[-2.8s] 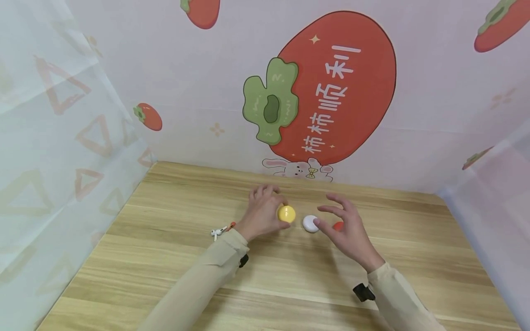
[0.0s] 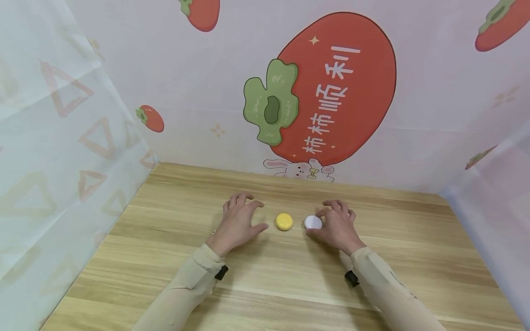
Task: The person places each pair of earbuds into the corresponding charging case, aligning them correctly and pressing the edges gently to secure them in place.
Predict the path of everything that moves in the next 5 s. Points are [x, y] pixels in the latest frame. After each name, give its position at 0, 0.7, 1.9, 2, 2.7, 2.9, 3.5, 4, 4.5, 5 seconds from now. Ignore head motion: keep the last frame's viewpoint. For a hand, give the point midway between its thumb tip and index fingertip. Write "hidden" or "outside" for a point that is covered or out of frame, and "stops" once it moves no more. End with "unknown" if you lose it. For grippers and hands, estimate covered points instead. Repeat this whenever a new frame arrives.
white round earbud case: [313, 223] [309, 220] [298, 216] [297, 213] [298, 200] stops
left hand: [265, 218] [281, 216] [295, 218] [294, 215] [293, 203] [294, 204] [296, 204] [301, 201] [301, 199] [297, 198]
right hand: [312, 226] [309, 225] [301, 221] [302, 218] [302, 208] stops

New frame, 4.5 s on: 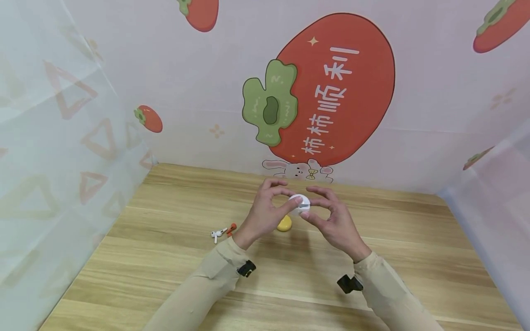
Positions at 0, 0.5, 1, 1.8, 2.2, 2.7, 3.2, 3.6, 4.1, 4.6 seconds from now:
white earbud: [224, 231] [224, 231] [224, 231] [224, 231] [224, 231] [224, 231] [224, 231] [226, 232] [224, 230] [231, 222]
left hand: [300, 200] [296, 199] [287, 193] [249, 207] [234, 219] [223, 232] [220, 238] [219, 237] [220, 234] [232, 227]

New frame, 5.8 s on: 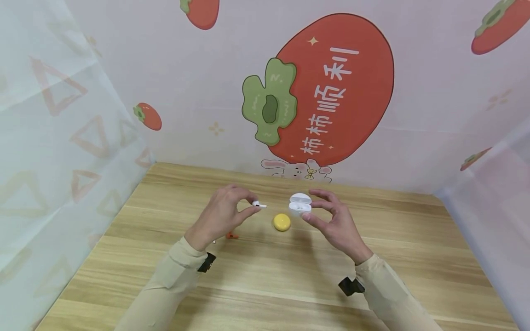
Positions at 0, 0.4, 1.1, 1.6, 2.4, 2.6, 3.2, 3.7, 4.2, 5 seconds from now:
white earbud: [258, 204] [260, 203] [269, 203] [272, 202] [292, 203] [293, 205] [296, 207] stops
left hand: [258, 209] [260, 206] [268, 205] [270, 204] [289, 201] [293, 203] stops

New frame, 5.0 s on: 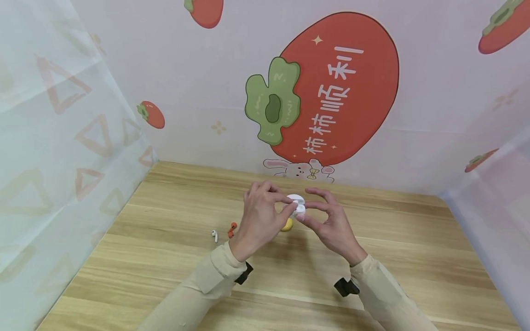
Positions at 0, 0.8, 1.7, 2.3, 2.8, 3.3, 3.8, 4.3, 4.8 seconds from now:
white earbud: [215, 235] [215, 235] [215, 235] [215, 235] [215, 235] [215, 235] [234, 201] [253, 190] [273, 189]
left hand: [296, 206] [297, 208] [269, 200] [228, 220] [213, 230] [213, 226] [236, 203] [255, 191] [275, 190]

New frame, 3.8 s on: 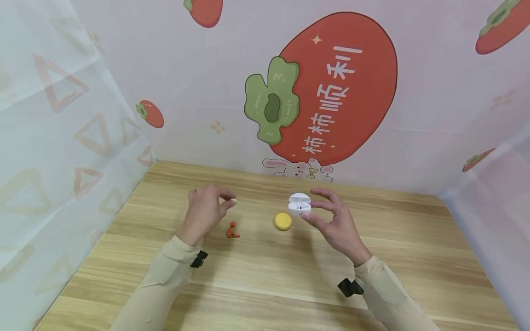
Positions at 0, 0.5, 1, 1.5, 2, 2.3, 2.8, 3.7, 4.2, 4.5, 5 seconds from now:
white earbud: [234, 200] [253, 189] [274, 189] [286, 192] [295, 197] [296, 198] [294, 201] [296, 203] [296, 205] [294, 206] [292, 207]
left hand: [235, 202] [254, 190] [275, 189] [286, 193] [294, 198] [296, 200] [295, 202] [295, 204] [289, 195] [285, 189] [289, 193]

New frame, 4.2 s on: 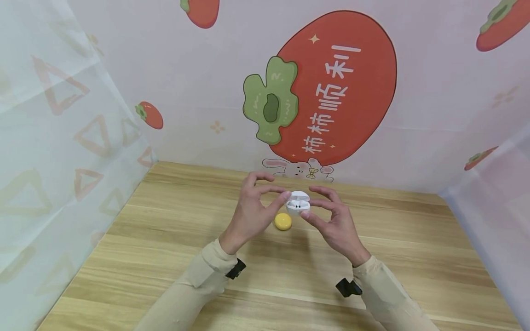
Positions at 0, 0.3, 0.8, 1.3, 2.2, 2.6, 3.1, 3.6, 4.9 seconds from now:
white round earbud case: [298, 203] [297, 204] [295, 206] [294, 208] [297, 208] [298, 207] [299, 210] [305, 213] [302, 224]
left hand: [288, 196] [284, 190] [288, 193] [290, 201] [294, 205] [297, 208] [299, 211] [306, 216] [304, 227]
right hand: [303, 210] [301, 211] [299, 213] [298, 215] [300, 212] [302, 212] [302, 213] [328, 218] [344, 234]

